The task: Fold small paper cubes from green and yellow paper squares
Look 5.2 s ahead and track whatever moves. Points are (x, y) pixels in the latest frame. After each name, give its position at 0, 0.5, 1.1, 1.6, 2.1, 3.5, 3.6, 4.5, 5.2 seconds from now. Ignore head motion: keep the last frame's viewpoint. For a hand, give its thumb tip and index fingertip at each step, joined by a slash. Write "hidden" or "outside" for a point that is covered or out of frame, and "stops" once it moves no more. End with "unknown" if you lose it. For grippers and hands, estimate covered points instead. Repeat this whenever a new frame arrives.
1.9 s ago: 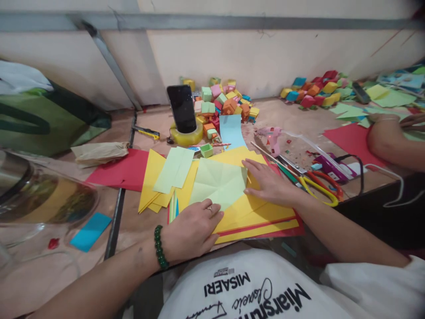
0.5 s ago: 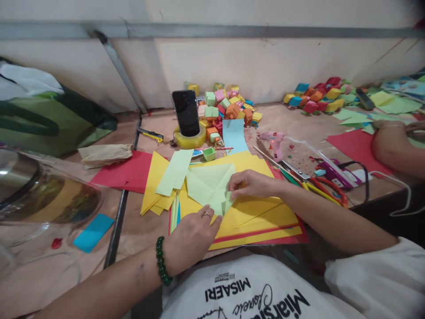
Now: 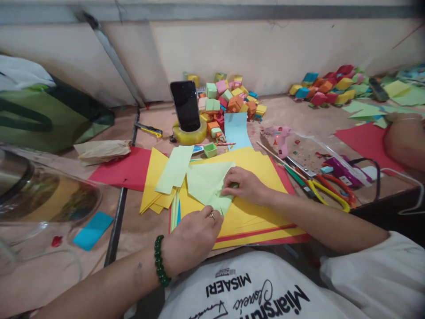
light green origami paper: (210, 184) (209, 185) (209, 184) (212, 184) (213, 184) (237, 189) (236, 188) (228, 186) (227, 186)
left hand: (212, 229)/(217, 225) (213, 227)/(220, 222) (212, 225)/(219, 226) (214, 225)/(221, 226) (215, 226)/(222, 226) (212, 217)/(215, 219) (211, 218)/(218, 215) (214, 223)/(221, 218) (215, 223)/(225, 216)
right hand: (220, 192)/(227, 191) (219, 191)/(227, 190) (221, 191)/(226, 189) (239, 184)/(232, 164) (228, 203)/(223, 162) (237, 211)/(231, 214) (243, 210)/(230, 214) (237, 194)/(244, 197) (235, 194)/(241, 197)

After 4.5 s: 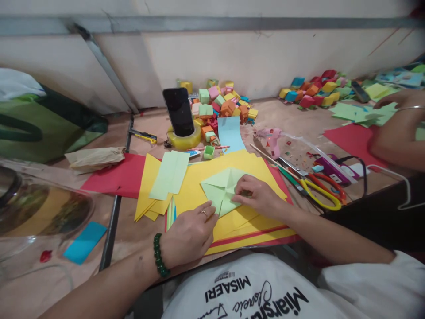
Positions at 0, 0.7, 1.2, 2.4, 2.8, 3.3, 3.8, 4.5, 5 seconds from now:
light green origami paper: (224, 189) (223, 189) (223, 189) (228, 190) (226, 187) (223, 192) (217, 195) (213, 195) (213, 196)
left hand: (210, 227)/(218, 222) (212, 227)/(221, 219) (212, 229)/(219, 222) (212, 230)/(221, 219) (218, 221)/(221, 218) (214, 210)/(215, 211) (209, 224)/(212, 221) (213, 230)/(220, 225) (214, 231)/(220, 228)
right hand: (232, 196)/(239, 200) (230, 197)/(237, 199) (230, 196)/(237, 199) (262, 185)/(252, 175) (241, 204)/(228, 200) (238, 208)/(241, 215) (249, 201)/(230, 209) (221, 196)/(227, 194) (219, 195)/(227, 193)

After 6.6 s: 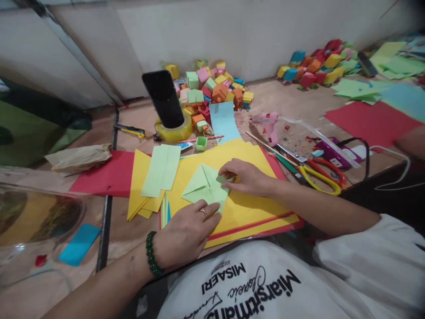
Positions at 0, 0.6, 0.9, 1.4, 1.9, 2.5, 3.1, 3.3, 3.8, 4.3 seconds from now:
left hand: (207, 227)/(219, 219) (206, 226)/(222, 210) (206, 226)/(222, 210) (207, 226)/(222, 211) (206, 226)/(222, 210) (211, 226)/(224, 210) (211, 225)/(223, 212) (210, 226)/(223, 211) (209, 228)/(222, 214) (213, 233)/(222, 219)
right hand: (224, 184)/(221, 178) (224, 184)/(220, 173) (222, 184)/(220, 173) (225, 188)/(217, 167) (231, 178)/(223, 162) (227, 194)/(217, 158) (230, 181)/(222, 151) (234, 176)/(225, 149) (232, 180)/(224, 147) (235, 180)/(223, 153)

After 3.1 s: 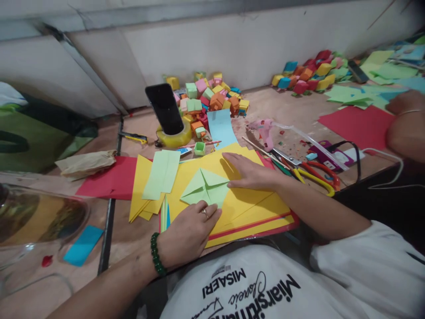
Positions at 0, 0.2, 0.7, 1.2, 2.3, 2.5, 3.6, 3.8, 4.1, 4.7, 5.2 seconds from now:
light green origami paper: (206, 189) (206, 189) (206, 190) (207, 191) (209, 198) (212, 199) (206, 181) (204, 177) (203, 182) (198, 175) (200, 179)
left hand: (209, 226)/(221, 214) (208, 227)/(220, 213) (207, 229)/(220, 216) (211, 234)/(220, 220) (193, 198)/(195, 189) (213, 226)/(210, 195) (176, 193)/(196, 184) (187, 193)/(188, 172) (195, 198)/(201, 185) (196, 192)/(201, 188) (201, 193)/(205, 191)
right hand: (228, 184)/(220, 155) (231, 179)/(222, 153) (229, 183)/(221, 151) (233, 183)/(221, 157) (219, 187)/(211, 174) (219, 187)/(210, 174) (219, 184)/(209, 170) (223, 177)/(213, 174) (223, 185)/(211, 180) (218, 186)/(212, 183) (216, 188)/(209, 185)

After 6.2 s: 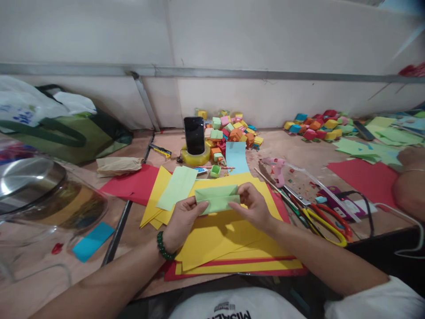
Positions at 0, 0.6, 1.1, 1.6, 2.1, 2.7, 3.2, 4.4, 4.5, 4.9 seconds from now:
light green origami paper: (217, 199) (218, 198) (218, 201) (218, 200) (218, 201) (219, 202) (220, 209) (218, 212) (219, 212) (221, 222)
left hand: (212, 201)/(212, 198) (214, 202)/(213, 204) (212, 203)/(209, 208) (212, 204)/(206, 211) (211, 204)/(203, 212) (212, 206)/(209, 209) (209, 204)/(211, 201) (215, 214)/(210, 219) (215, 213)/(210, 218) (217, 224)/(212, 230)
right hand: (231, 201)/(233, 193) (228, 201)/(225, 195) (228, 204)/(224, 199) (228, 204)/(222, 198) (228, 206)/(225, 201) (229, 206)/(225, 201) (230, 209)/(222, 205) (240, 214)/(226, 215) (239, 214)/(226, 215) (229, 224)/(220, 211)

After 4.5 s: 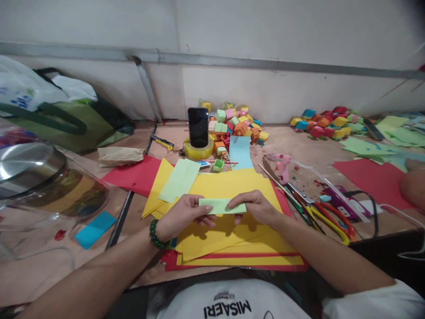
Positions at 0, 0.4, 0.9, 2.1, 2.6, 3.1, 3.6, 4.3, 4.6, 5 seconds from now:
light green origami paper: (221, 206) (223, 216) (227, 208) (221, 198) (221, 197) (223, 200) (224, 200) (224, 201) (224, 203) (222, 207)
left hand: (218, 207)/(212, 212) (219, 218)/(214, 224) (224, 214)/(225, 217) (213, 196)/(208, 205) (217, 196)/(208, 205) (221, 205)/(218, 209) (220, 206)/(217, 210) (219, 205)/(214, 213) (221, 211)/(217, 209) (220, 207)/(213, 210)
right hand: (242, 209)/(228, 209) (231, 218)/(222, 205) (227, 220)/(228, 219) (234, 210)/(229, 198) (235, 204)/(227, 190) (228, 208)/(228, 199) (229, 207)/(229, 196) (228, 208)/(228, 197) (227, 212)/(227, 199) (227, 213)/(228, 197)

